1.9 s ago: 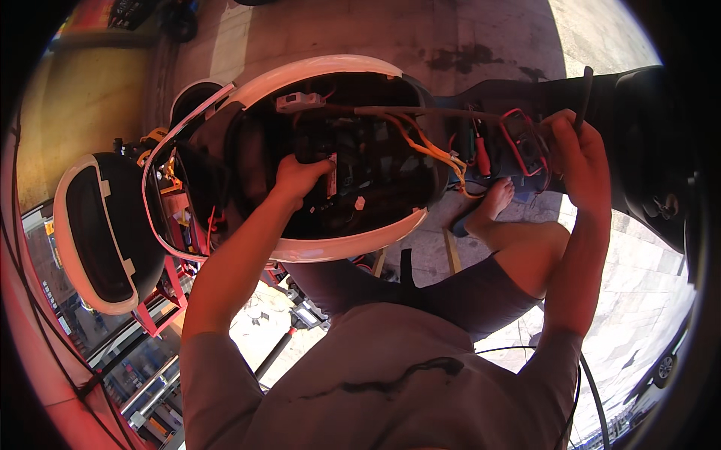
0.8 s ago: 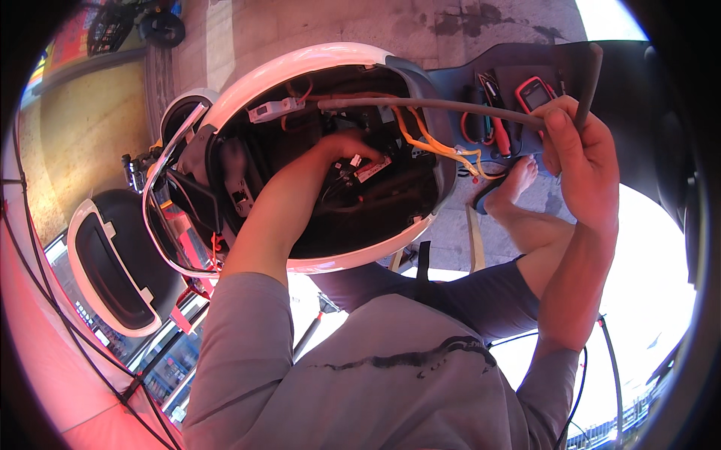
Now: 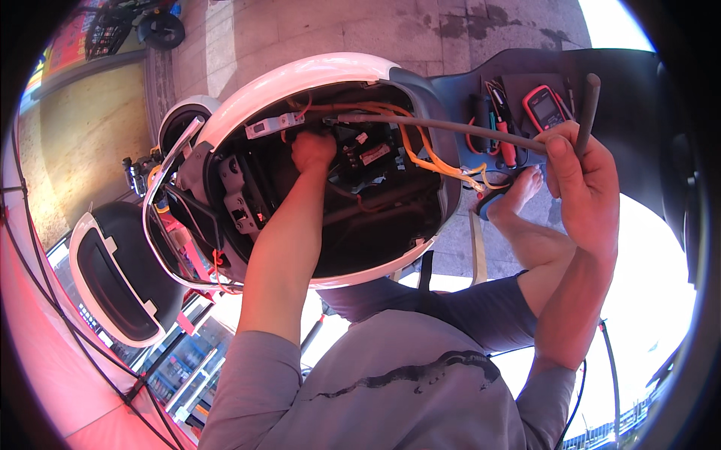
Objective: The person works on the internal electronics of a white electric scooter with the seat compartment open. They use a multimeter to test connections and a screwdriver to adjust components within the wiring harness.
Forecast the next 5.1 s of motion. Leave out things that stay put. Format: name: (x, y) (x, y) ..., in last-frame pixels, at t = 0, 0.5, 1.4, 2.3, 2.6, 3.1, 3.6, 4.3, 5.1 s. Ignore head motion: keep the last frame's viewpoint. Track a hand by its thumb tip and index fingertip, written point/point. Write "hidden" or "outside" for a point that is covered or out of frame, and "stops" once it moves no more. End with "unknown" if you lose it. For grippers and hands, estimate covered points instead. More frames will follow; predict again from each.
T-handle socket wrench: (479, 130) (483, 129) (475, 137) (388, 156) (385, 152) (382, 149) (380, 148) (366, 151) (362, 151)
metal controller box with white label: (344, 171) (349, 169) (345, 174) (332, 185) (331, 182) (331, 183) (331, 183) (331, 181) (324, 181)
left hand: (330, 134)/(319, 139) (342, 139)/(339, 148) (331, 153)/(308, 165) (318, 165)/(308, 159) (313, 162)/(306, 159) (315, 166)/(306, 160) (314, 166)/(305, 160) (318, 160)/(304, 153) (306, 160)/(299, 148)
right hand: (553, 134)/(540, 142) (557, 141)/(547, 150) (546, 134)/(538, 148) (418, 140)/(425, 146) (417, 139)/(423, 144) (413, 130)/(418, 137) (414, 131)/(419, 141) (388, 130)/(393, 152) (380, 129)/(390, 141)

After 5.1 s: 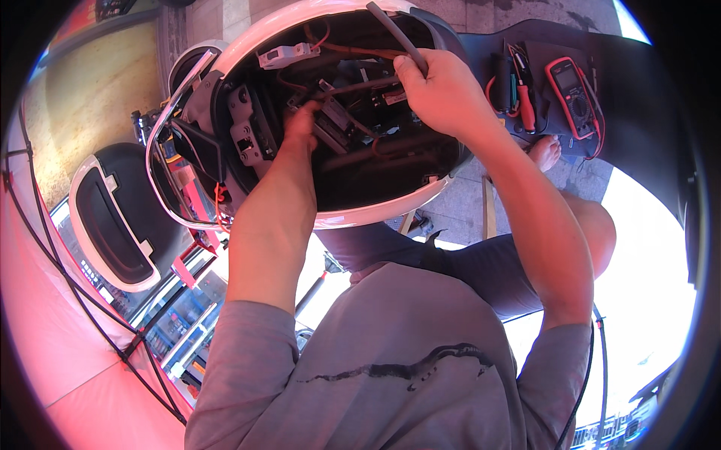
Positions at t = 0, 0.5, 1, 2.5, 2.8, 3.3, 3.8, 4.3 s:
T-handle socket wrench: (377, 83) (359, 89) (365, 88) (370, 77) (352, 89) (357, 70) (352, 67) (366, 60)
left hand: (319, 104)/(313, 93) (324, 104)/(321, 93) (323, 102)/(321, 98) (327, 104)/(328, 103) (326, 101)/(328, 96) (323, 100)/(320, 103) (322, 93)/(320, 95) (316, 88)/(312, 93)
right hand: (398, 61)/(408, 77) (389, 88)/(401, 84) (405, 87)/(409, 79) (397, 61)/(409, 64) (381, 90)/(386, 79) (382, 55)/(388, 33) (386, 46)/(404, 40) (402, 31)/(424, 30)

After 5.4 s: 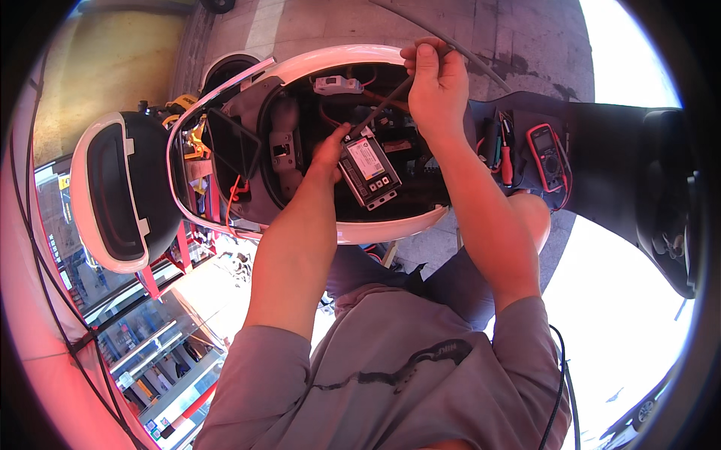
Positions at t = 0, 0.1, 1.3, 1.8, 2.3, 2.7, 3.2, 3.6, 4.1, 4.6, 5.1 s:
T-handle socket wrench: (400, 90) (395, 85) (384, 88) (383, 91) (371, 99) (377, 97) (398, 85) (386, 92) (376, 91) (394, 81) (393, 78)
right hand: (417, 45)/(411, 43) (406, 54)/(409, 54) (395, 57)/(396, 54) (388, 77)/(384, 70) (383, 82)/(380, 72) (391, 69)/(384, 64) (400, 43)/(425, 27) (434, 44)/(403, 41) (380, 51)/(393, 49) (404, 46)/(407, 41) (402, 55)/(405, 48)

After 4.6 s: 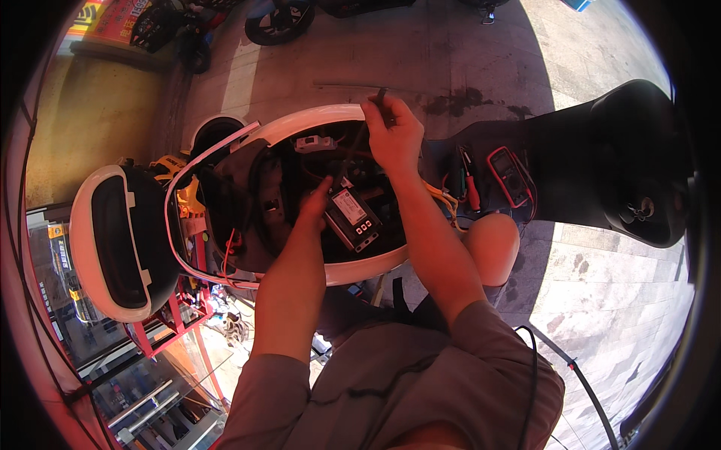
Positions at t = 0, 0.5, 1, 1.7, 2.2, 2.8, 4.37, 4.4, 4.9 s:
left hand: (328, 178)/(329, 187) (327, 179)/(324, 189) (330, 177)/(333, 187) (332, 177)/(330, 187) (332, 176)/(343, 184) (334, 173)/(340, 184) (333, 176)/(332, 185) stops
right hand: (368, 104)/(370, 99) (367, 112)/(369, 104) (378, 107)/(384, 91) (414, 90)/(397, 83) (411, 74)/(385, 94) (416, 81)/(393, 82) (382, 92)/(381, 88) (385, 91)/(386, 86) (385, 99)/(382, 87)

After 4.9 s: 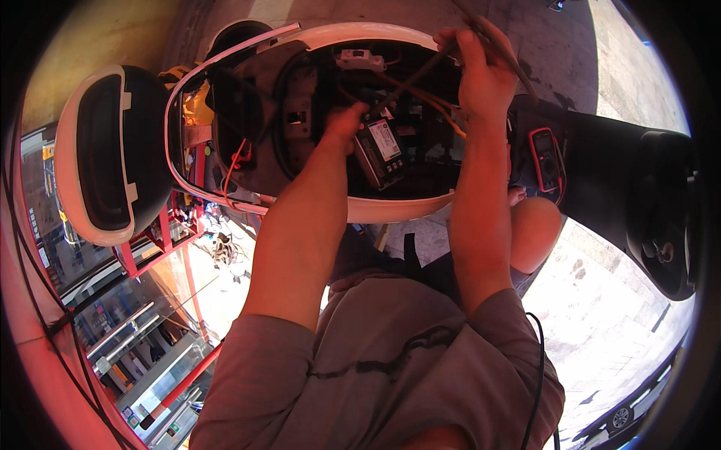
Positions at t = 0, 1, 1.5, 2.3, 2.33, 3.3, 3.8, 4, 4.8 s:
metal controller box with white label: (382, 152) (380, 153) (378, 153) (384, 149) (384, 149) (392, 147) stops
left hand: (366, 105)/(362, 110) (366, 106)/(362, 112) (364, 107)/(363, 115) (364, 103)/(365, 111) (364, 103)/(365, 111) (369, 101)/(374, 107) (372, 101)/(375, 108) (372, 101)/(375, 108) (375, 99)/(380, 105)
right hand: (469, 30)/(466, 19) (464, 27)/(462, 23) (449, 21)/(451, 15) (454, 32)/(450, 21) (456, 31)/(452, 21) (442, 42)/(443, 24) (445, 49)/(435, 31) (441, 47)/(438, 29) (450, 48)/(443, 30)

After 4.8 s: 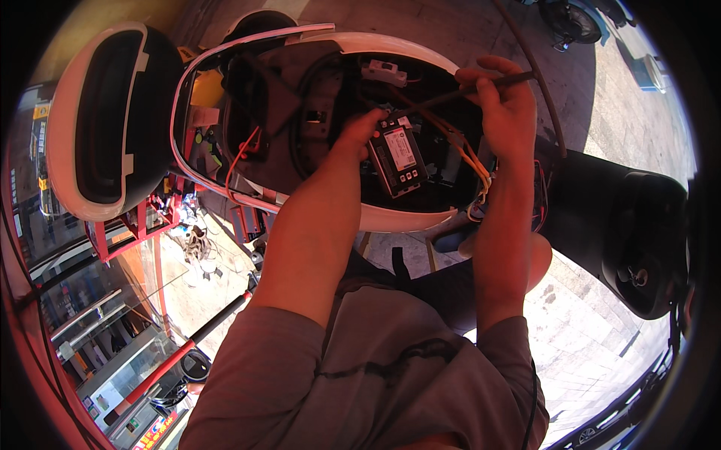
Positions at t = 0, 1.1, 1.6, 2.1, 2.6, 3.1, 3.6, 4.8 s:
T-handle socket wrench: (460, 93) (445, 74) (452, 79) (451, 80) (445, 112) (452, 117) (451, 120) (444, 91)
right hand: (480, 79)/(476, 62) (473, 34)/(470, 30) (483, 42)/(481, 39) (480, 49)/(476, 46) (466, 92)/(473, 71) (528, 104)/(527, 96) (546, 104)/(490, 90) (443, 81)/(452, 66)

